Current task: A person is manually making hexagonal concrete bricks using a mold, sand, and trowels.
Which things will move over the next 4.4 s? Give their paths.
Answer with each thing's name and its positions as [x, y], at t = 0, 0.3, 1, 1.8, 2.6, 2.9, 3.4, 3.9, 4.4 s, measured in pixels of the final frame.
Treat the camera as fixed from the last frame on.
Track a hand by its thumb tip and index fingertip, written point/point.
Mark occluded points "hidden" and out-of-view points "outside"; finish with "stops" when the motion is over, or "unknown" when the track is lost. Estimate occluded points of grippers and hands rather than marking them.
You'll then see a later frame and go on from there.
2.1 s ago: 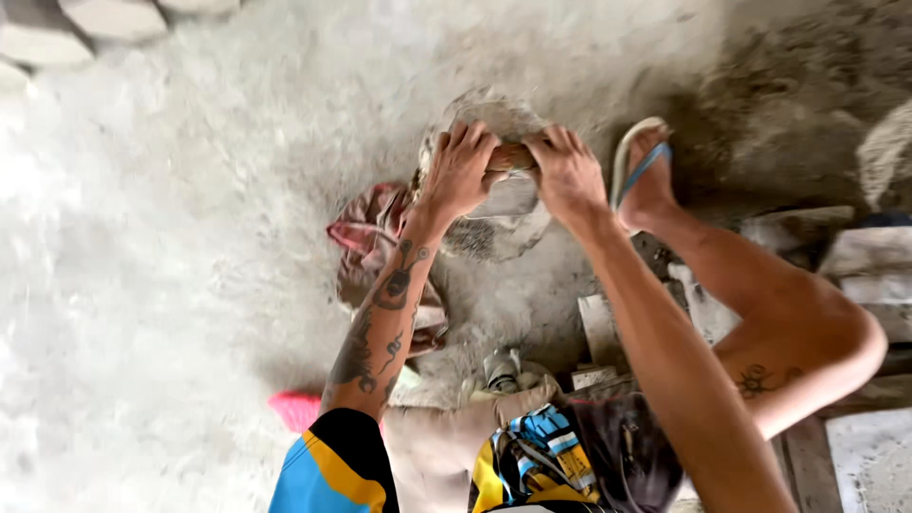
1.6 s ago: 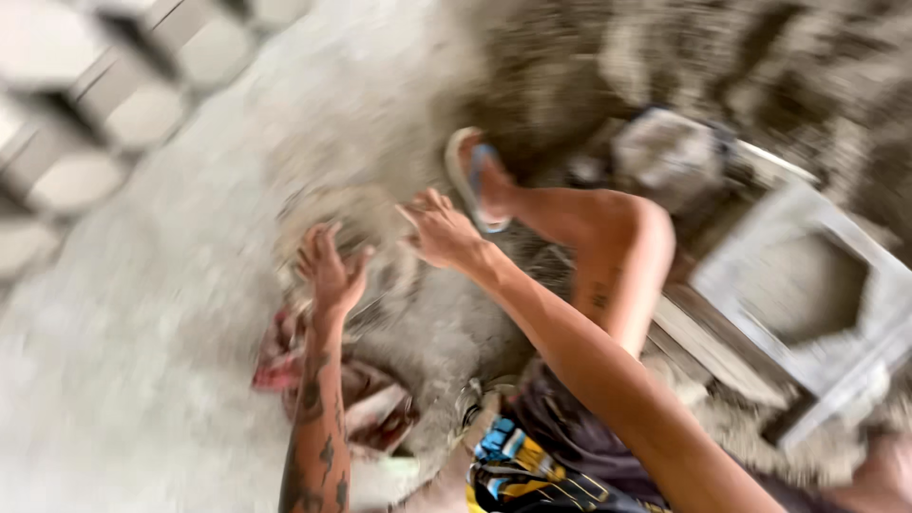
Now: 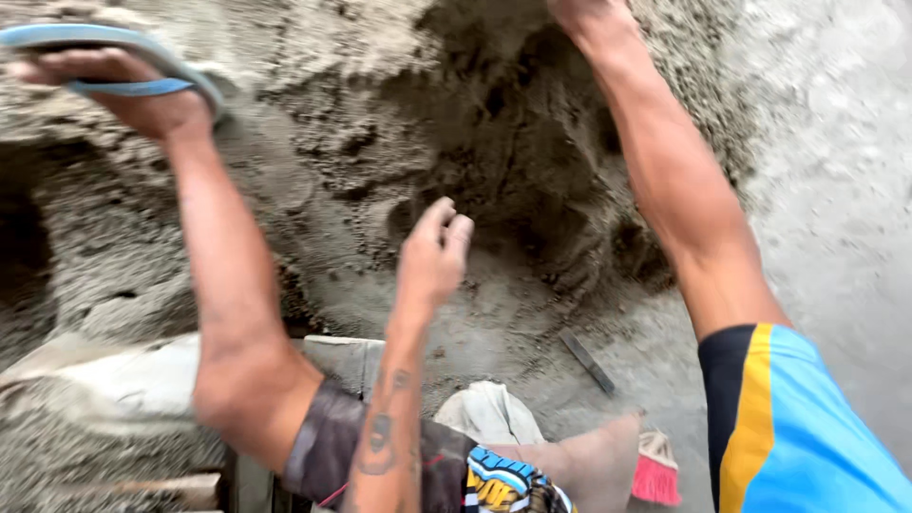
flat rectangular metal trowel blade: hidden hidden [519, 142] [513, 127] [605, 221] [705, 183] [570, 164] [663, 58] [556, 137]
left hand: [477, 237]/[457, 218] [400, 231]/[370, 222] [412, 262]/[381, 243] [435, 277]/[413, 264] [431, 290]/[413, 277] [415, 278]/[397, 268] [440, 275]/[419, 258] [425, 261]/[408, 251] [430, 278]/[410, 264]

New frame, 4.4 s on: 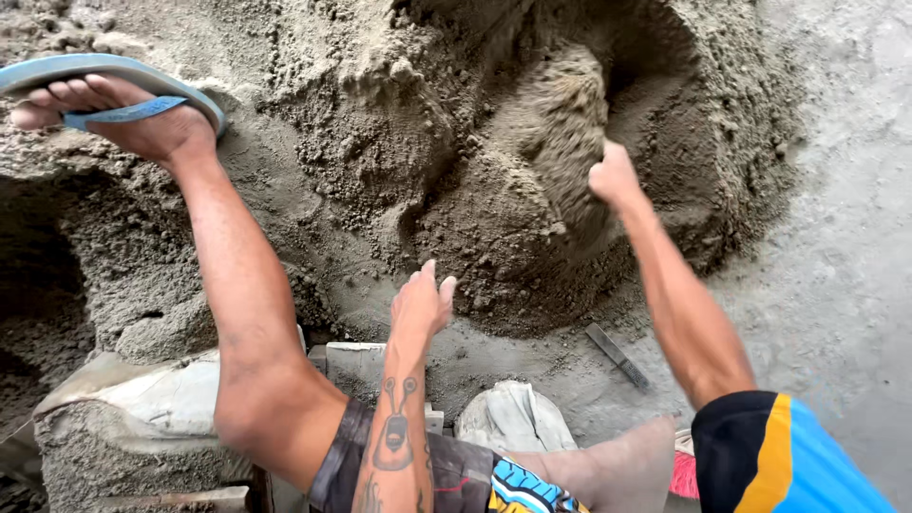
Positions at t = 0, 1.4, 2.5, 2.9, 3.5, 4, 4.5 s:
flat rectangular metal trowel blade: [577, 121] [528, 297] [517, 222] [186, 456] outside outside outside
left hand: [449, 282]/[429, 266] [423, 304]/[409, 292] [310, 386]/[314, 343] outside outside outside outside
right hand: [586, 162]/[574, 153] [531, 302]/[527, 307] [514, 265]/[523, 249] [248, 440]/[241, 427] outside outside outside

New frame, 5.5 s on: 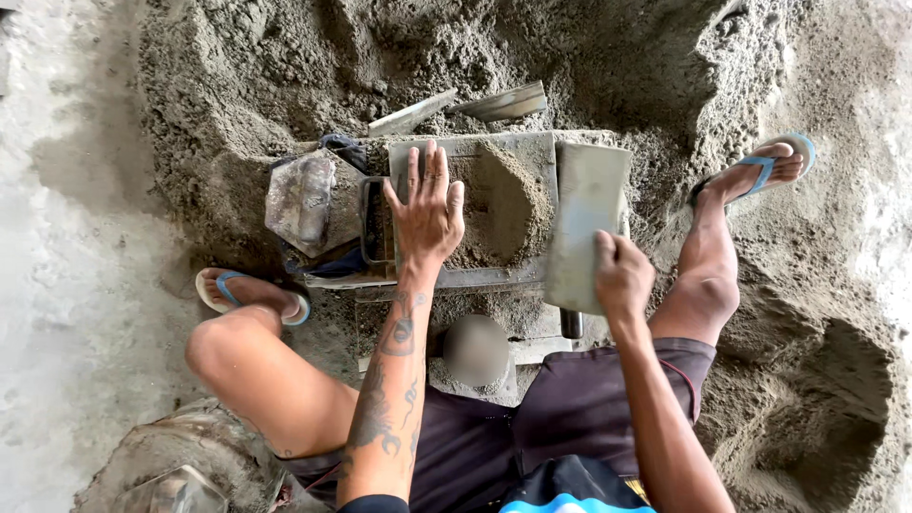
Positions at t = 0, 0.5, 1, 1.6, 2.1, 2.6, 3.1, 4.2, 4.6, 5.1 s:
flat rectangular metal trowel blade: [587, 225] [507, 209] [438, 205] [812, 431] [758, 430] [736, 436] stops
hexagonal press lid with thick grey handle: [304, 202] [304, 202] [304, 202] [304, 202] [304, 202] [304, 202] [304, 202] [378, 163] [479, 199] [476, 202]
left hand: [458, 185]/[443, 149] [456, 182]/[443, 147] [446, 175]/[433, 140] outside/[908, 374] [783, 404]/[774, 369] [612, 258]/[621, 244] [330, 173]/[312, 151] [399, 191]/[360, 148] [484, 228]/[477, 186] [481, 228]/[472, 183]
right hand: [586, 225]/[585, 245] [521, 218]/[532, 243] [457, 226]/[465, 248] [830, 458]/[810, 475] [760, 423]/[748, 414] [796, 245]/[804, 230] [499, 185]/[479, 187] [400, 186]/[382, 144] [488, 228]/[495, 192] [485, 231]/[486, 194]

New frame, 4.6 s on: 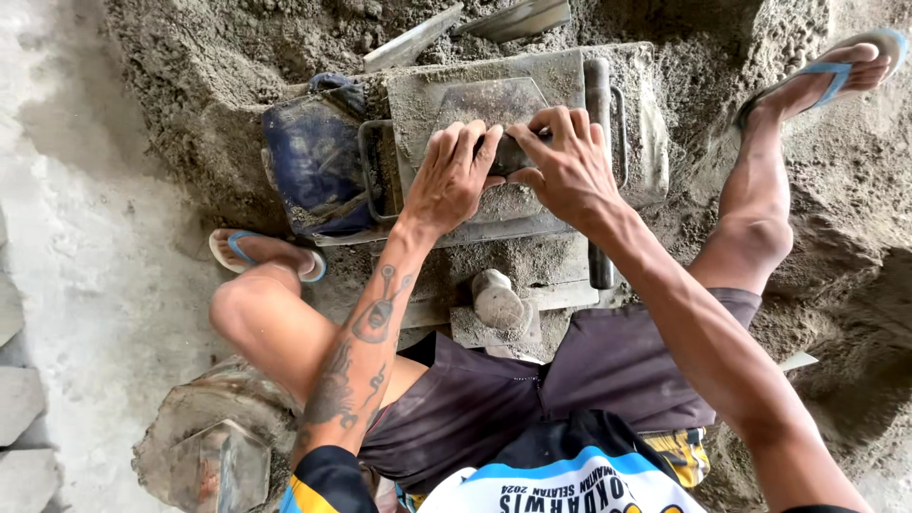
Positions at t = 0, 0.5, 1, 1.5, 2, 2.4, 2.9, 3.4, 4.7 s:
metal pipe: [600, 157] [600, 157] [597, 174] [508, 210] [560, 100] [527, 194] [550, 210] [500, 215] [658, 135]
left hand: [507, 176]/[497, 128] [502, 176]/[491, 123] [419, 145]/[351, 137] [426, 148]/[339, 154] [428, 168]/[344, 159] [432, 171]/[343, 156] [399, 146]/[355, 154] [361, 141]/[371, 173] [425, 146]/[358, 133]
right hand: [511, 175]/[517, 132] [507, 178]/[506, 135] [605, 184]/[599, 208] [525, 210]/[522, 255] [558, 174]/[541, 242] [536, 225]/[536, 276] [557, 215]/[548, 273] [507, 234]/[507, 274] [636, 195]/[647, 223]

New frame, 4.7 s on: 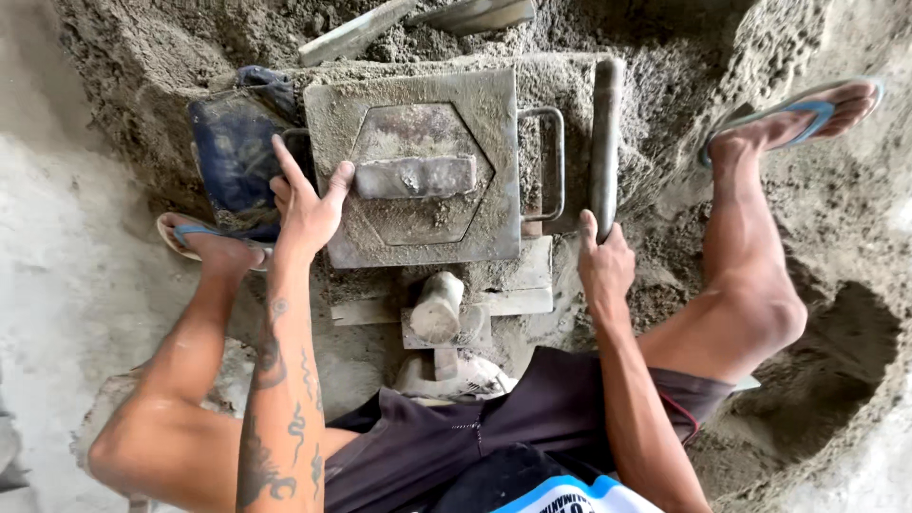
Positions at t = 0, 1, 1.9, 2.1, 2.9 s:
hexagonal press lid with thick grey handle: [415, 175] [435, 342] [435, 329] [435, 329] [420, 331]
square steel mold with hexagonal cavity: [415, 171] [436, 336] [450, 274] [437, 275] [437, 275]
left hand: [343, 158]/[273, 137] [310, 308]/[335, 333] [351, 260]/[353, 275] [352, 269]/[358, 264] [424, 368]/[414, 320]
right hand: [579, 215]/[592, 243] [538, 274]/[537, 277] [509, 259]/[523, 256] [496, 266]/[502, 266] [435, 360]/[430, 315]

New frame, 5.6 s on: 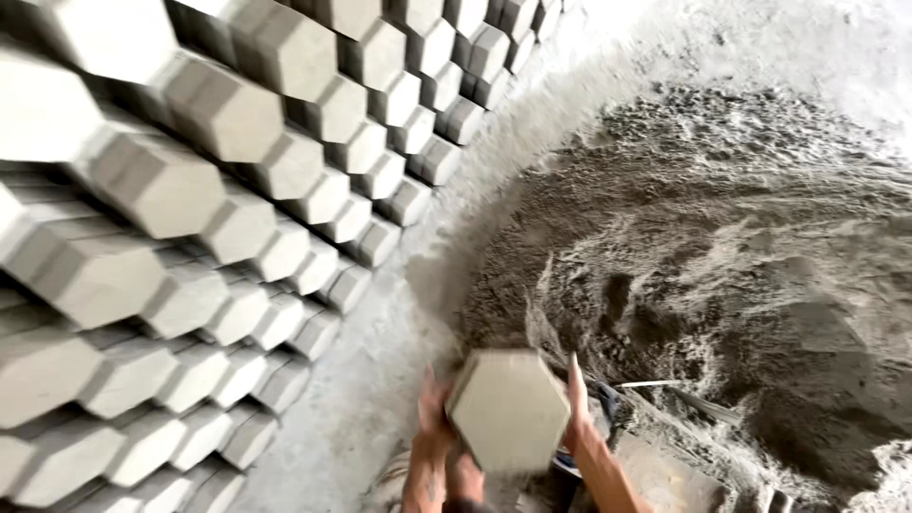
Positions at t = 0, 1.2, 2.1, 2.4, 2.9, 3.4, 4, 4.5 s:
hexagonal concrete brick: [509, 413] [463, 77] [457, 115] [455, 110] [455, 108] [456, 99] [456, 116] [457, 103]
thin hexagonal base plate: [509, 408] [460, 75] [467, 125] [465, 121] [465, 120] [465, 112] [468, 129] [468, 122]
left hand: [422, 371]/[446, 384] [430, 75]/[435, 69] [434, 132]/[435, 131] [432, 128]/[433, 126] [434, 117]/[434, 129] [450, 124]/[450, 134] [450, 143]/[450, 151] [450, 131]/[454, 134]
right hand: [575, 355]/[564, 385] [492, 70]/[484, 76] [473, 99]/[473, 107] [468, 94]/[469, 102] [470, 92]/[468, 100] [475, 80]/[474, 98] [480, 99]/[477, 114] [480, 107]/[479, 115]

